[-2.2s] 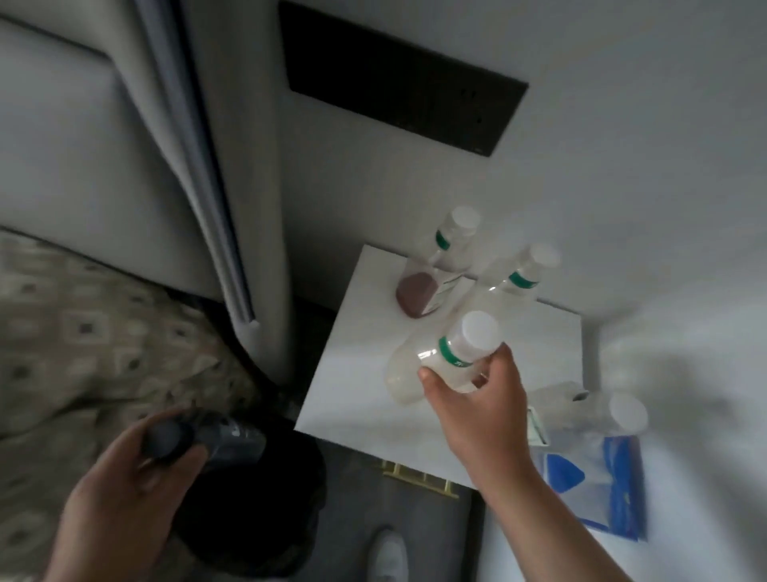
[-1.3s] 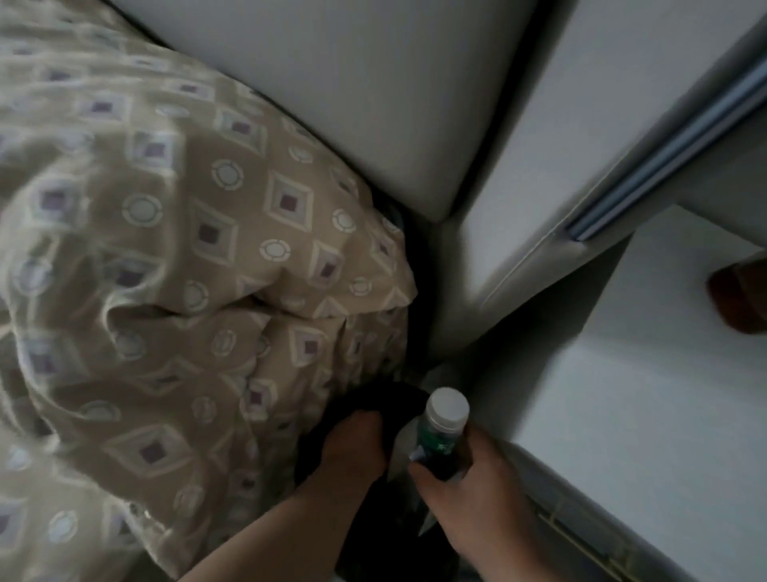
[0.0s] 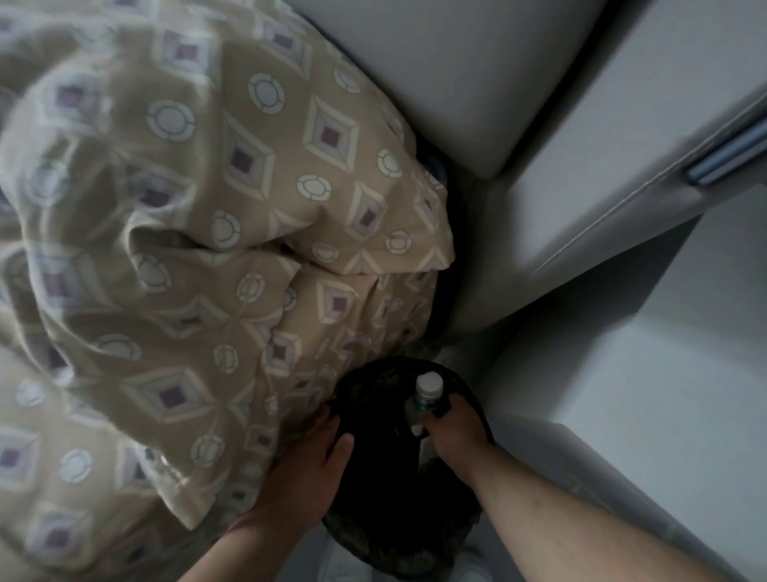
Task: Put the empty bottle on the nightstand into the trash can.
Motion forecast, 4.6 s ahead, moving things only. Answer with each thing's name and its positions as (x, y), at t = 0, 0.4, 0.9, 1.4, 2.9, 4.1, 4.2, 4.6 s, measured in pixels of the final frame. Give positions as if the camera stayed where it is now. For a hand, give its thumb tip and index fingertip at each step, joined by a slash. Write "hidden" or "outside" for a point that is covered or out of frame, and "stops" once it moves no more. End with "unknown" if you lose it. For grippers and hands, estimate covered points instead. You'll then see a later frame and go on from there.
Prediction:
bottle with brown tea residue: outside outside outside outside (399, 438) (384, 419) (364, 417) (364, 417)
clear bottle with green neck band: outside outside outside outside (576, 413) (439, 416) (428, 423) (405, 433)
left hand: (347, 427)/(340, 404) (421, 376)/(415, 361) unknown
right hand: (420, 412)/(432, 398) (445, 375)/(442, 354) unknown

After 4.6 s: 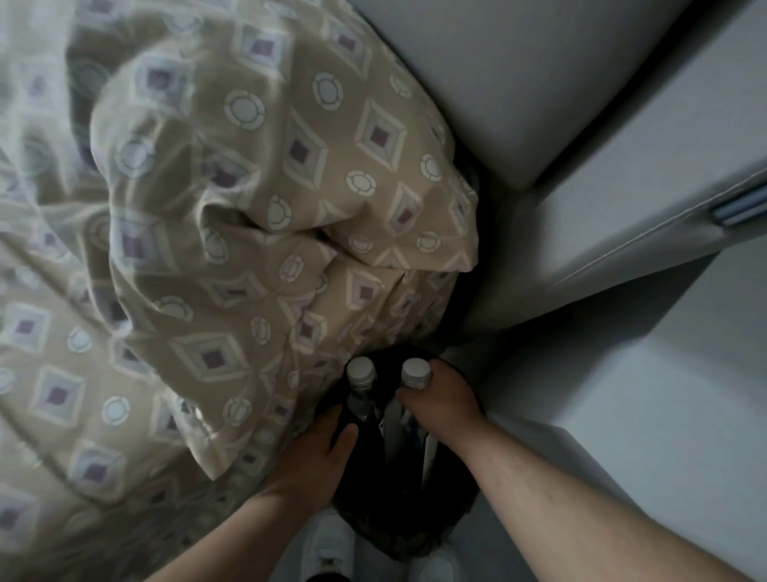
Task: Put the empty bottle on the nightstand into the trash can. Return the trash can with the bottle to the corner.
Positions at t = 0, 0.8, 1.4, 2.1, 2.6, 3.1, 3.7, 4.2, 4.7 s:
clear bottle with green neck band: (409, 422) (430, 420) stops
large clear bottle with white label: outside outside outside outside hidden (396, 482) (361, 443) stops
trash can with black liner: (401, 456) (401, 456) (401, 456) (401, 456) (401, 456) (401, 456) (401, 449) (400, 457) (455, 465)
left hand: (354, 417)/(343, 392) outside/(719, 360) (753, 538)/(720, 395) (749, 529)/(721, 390) outside (293, 538)/(301, 548) (319, 425)/(334, 425) (322, 411)/(343, 436) (100, 521)/(227, 484)
right hand: (397, 392)/(406, 385) outside unknown

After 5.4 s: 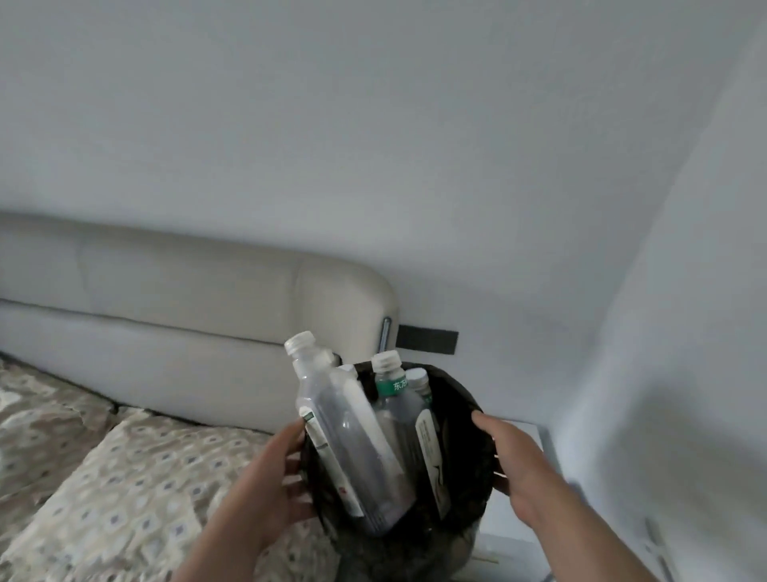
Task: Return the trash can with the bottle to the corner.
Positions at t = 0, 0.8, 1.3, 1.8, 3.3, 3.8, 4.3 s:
trash can with black liner: (399, 470) outside hidden hidden hidden hidden hidden
left hand: (314, 420)/(330, 446) outside unknown

